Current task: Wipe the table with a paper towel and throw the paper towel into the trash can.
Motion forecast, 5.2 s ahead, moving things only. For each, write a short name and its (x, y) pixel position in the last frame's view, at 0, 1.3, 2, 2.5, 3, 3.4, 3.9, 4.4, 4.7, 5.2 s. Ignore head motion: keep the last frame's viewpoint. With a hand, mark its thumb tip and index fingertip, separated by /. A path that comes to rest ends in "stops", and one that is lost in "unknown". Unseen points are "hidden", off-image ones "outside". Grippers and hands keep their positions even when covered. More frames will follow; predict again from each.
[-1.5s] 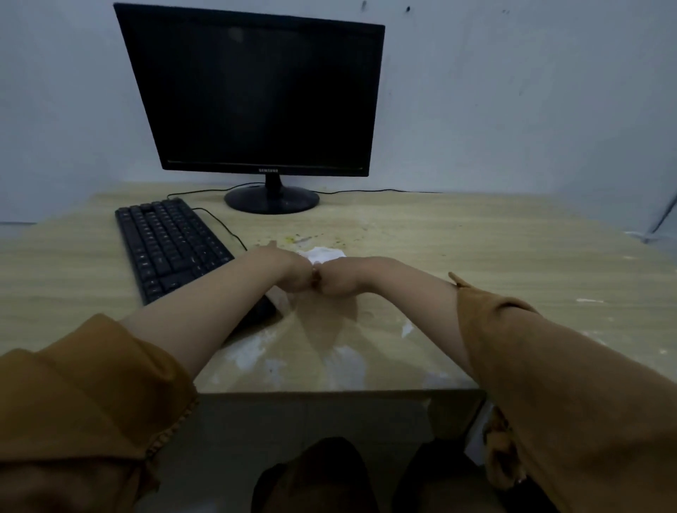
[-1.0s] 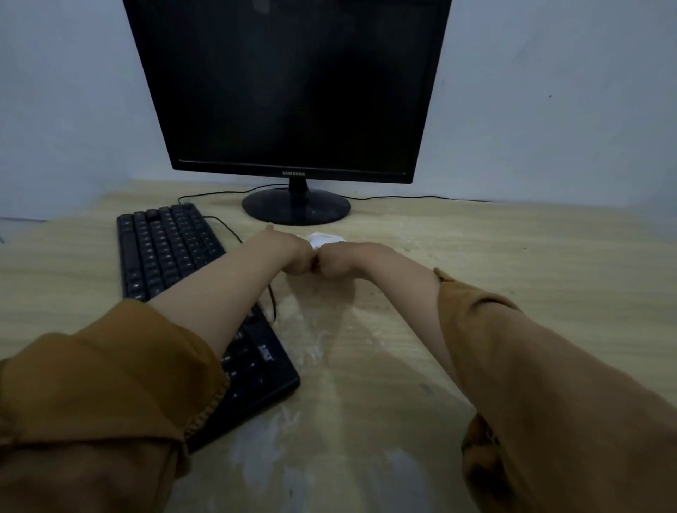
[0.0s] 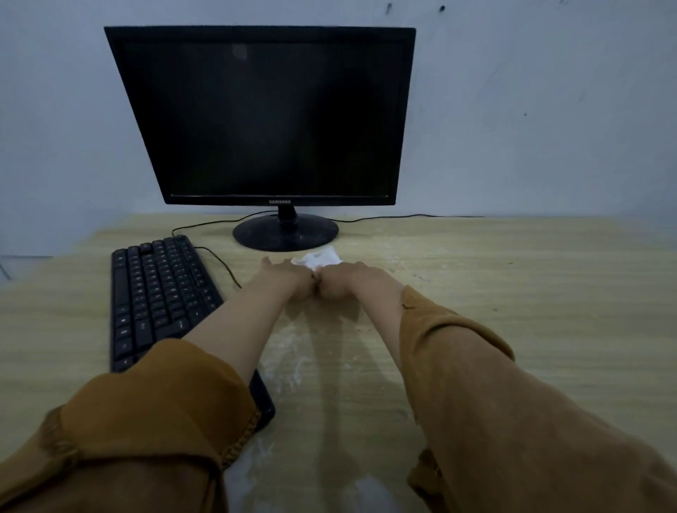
white paper towel: (319, 260) (403, 342) (394, 342) (380, 327) (373, 285) (388, 256) (391, 246) (399, 274) (383, 298) (348, 272)
left hand: (307, 282)/(315, 267) (401, 336)/(398, 313) (382, 328)/(385, 327) (349, 320)/(381, 326) (352, 308)/(375, 286) (368, 279)/(387, 257) (373, 271)/(384, 255) (386, 292)/(394, 277) (366, 312)/(373, 306) (320, 299)/(337, 274)
right hand: (318, 287)/(306, 277) (407, 349)/(419, 337) (409, 334)/(393, 328) (397, 348)/(384, 337) (379, 307)/(363, 287) (388, 265)/(378, 255) (392, 263)/(389, 256) (396, 296)/(382, 271) (375, 331)/(364, 320) (327, 302)/(333, 277)

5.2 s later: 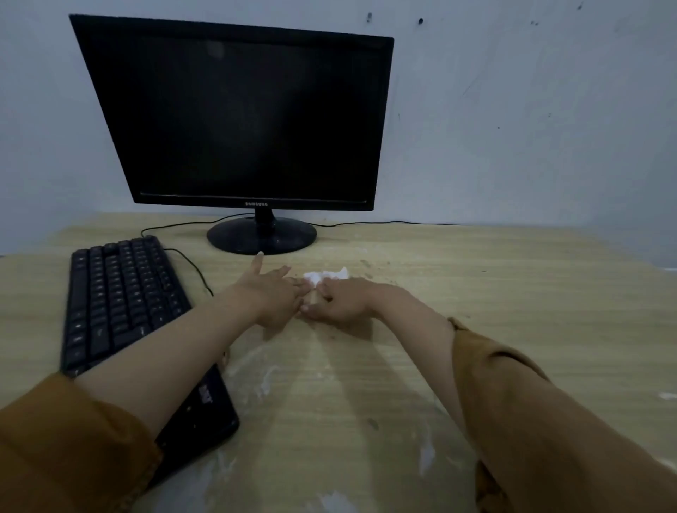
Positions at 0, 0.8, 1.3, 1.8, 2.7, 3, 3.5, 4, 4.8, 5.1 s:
white paper towel: (323, 277) (295, 265) (258, 304) (239, 274) (246, 290) (282, 315) (330, 342) (317, 352) outside outside
left hand: (294, 304)/(312, 279) (277, 288)/(291, 272) (230, 323)/(248, 312) (214, 288)/(230, 284) (231, 308)/(236, 301) (268, 340)/(276, 324) (286, 329)/(302, 321) (279, 343)/(314, 340) outside outside
right hand: (300, 307)/(308, 282) (278, 291)/(286, 283) (228, 347)/(248, 335) (218, 301)/(220, 284) (229, 316)/(247, 315) (283, 340)/(289, 344) (352, 327)/(350, 329) (330, 337)/(324, 336) outside outside

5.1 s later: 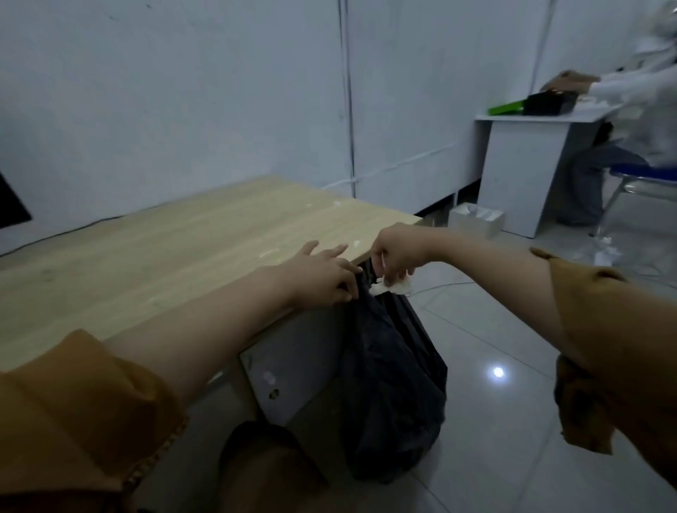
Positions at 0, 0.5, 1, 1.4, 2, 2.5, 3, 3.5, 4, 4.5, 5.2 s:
white paper towel: (389, 286) (391, 318) hidden hidden hidden hidden hidden hidden hidden hidden hidden
black plastic trash bag: (391, 386) (391, 386) (393, 379) (394, 373) (380, 371) (386, 363) (388, 365) (390, 365) (387, 364) (397, 357) (400, 356)
left hand: (353, 291)/(363, 290) (370, 348)/(350, 347) (361, 331)/(355, 308) (372, 327)/(353, 312) (348, 309)/(343, 310) (367, 321)/(357, 302) (334, 300)/(341, 298) (379, 292)/(376, 299) (365, 286)/(372, 288) (375, 279)/(377, 270) (378, 283)/(375, 285)
right hand: (385, 283)/(383, 277) (398, 307)/(392, 306) (372, 354)/(369, 350) (409, 357)/(403, 352) (390, 316)/(393, 320) (366, 308)/(354, 266) (379, 337)/(361, 306) (374, 315)/(358, 287) (361, 301)/(356, 306) (378, 272)/(370, 281) (384, 283)/(383, 280)

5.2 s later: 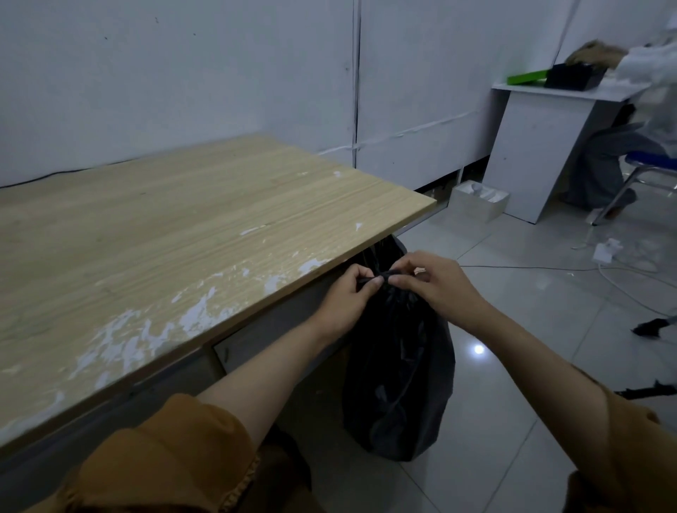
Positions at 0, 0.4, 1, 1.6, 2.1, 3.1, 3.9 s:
left hand: (380, 277)/(376, 280) (403, 292)/(386, 274) (370, 292)/(373, 278) (365, 294)/(372, 275) (364, 269)/(375, 265) (360, 272)/(365, 281) (356, 288)/(365, 290)
right hand: (388, 278)/(387, 276) (400, 246)/(401, 262) (380, 312)/(375, 297) (381, 302)/(385, 300) (386, 283)/(376, 272) (361, 291)/(374, 294) (332, 328)/(333, 264)

